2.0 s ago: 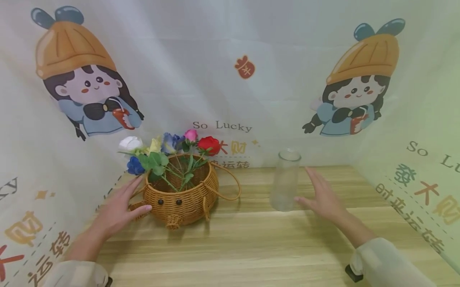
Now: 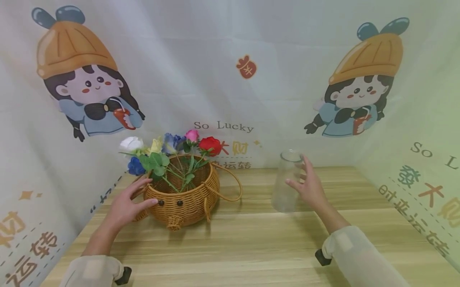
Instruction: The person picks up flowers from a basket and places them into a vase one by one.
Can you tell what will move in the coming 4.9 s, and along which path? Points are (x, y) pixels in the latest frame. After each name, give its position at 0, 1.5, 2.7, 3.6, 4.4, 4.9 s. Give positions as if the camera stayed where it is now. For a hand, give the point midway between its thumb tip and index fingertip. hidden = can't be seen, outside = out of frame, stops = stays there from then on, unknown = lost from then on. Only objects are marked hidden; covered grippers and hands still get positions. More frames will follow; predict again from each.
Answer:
pig-shaped wicker basket: (180, 195) (193, 195) (213, 196) stops
white rose: (132, 147) (144, 146) (164, 146) stops
deep blue rose: (137, 166) (149, 166) (170, 165) stops
left hand: (155, 185) (168, 186) (188, 186) stops
right hand: (285, 165) (285, 165) (285, 166) (286, 165) (284, 174) (253, 168)

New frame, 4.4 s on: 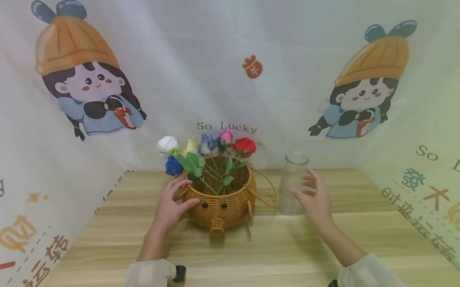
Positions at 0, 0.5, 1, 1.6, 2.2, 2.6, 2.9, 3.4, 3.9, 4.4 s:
white rose: (168, 146) (168, 146) (168, 146) (168, 146) (168, 146) (168, 146) (168, 146) (167, 146) (155, 150) (152, 151)
right hand: (288, 176) (258, 169) (230, 165) (215, 161) (204, 161) (203, 166) (201, 170) (200, 174) (200, 179) (201, 182)

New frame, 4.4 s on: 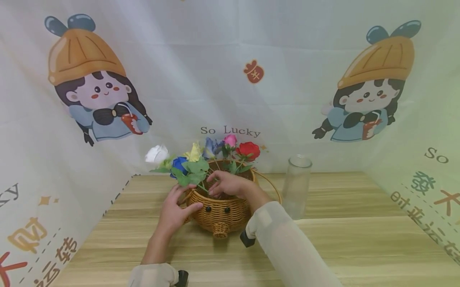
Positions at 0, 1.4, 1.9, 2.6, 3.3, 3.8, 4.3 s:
white rose: (157, 155) (187, 113) (215, 94) (271, 56) (281, 43) (316, 33) (311, 66)
right hand: (205, 185) (210, 171) (228, 158) (253, 133) (271, 122) (289, 116) (292, 134)

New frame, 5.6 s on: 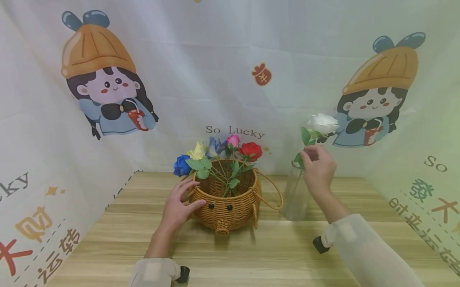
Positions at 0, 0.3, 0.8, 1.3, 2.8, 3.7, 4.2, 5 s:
right hand: (294, 149) (288, 151) (275, 157) (255, 161) (214, 165) (210, 168) (206, 173) (207, 177)

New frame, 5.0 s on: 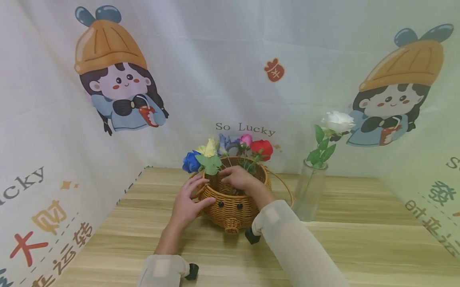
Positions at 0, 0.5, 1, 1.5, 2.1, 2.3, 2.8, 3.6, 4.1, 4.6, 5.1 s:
deep blue rose: (192, 162) (195, 145) (216, 129) (223, 129) (231, 133) (228, 133) (226, 131) (232, 107) (251, 95) (281, 80) (289, 76)
right hand: (216, 174) (219, 167) (222, 163) (224, 164) (222, 163) (221, 164) (217, 167) (235, 150) (253, 141) (278, 130) (293, 125)

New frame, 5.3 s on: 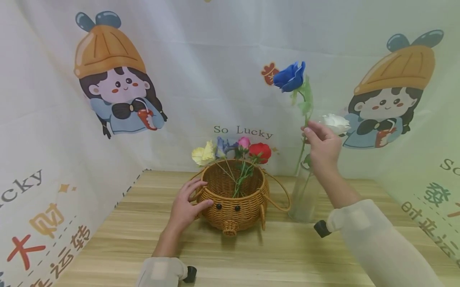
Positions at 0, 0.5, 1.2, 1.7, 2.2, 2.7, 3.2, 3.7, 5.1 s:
deep blue rose: (290, 77) (292, 73) (305, 89) (301, 104) (290, 144) stops
right hand: (295, 126) (301, 121) (305, 135) (305, 145) (305, 149) (299, 150) (283, 155) (259, 160) (244, 158)

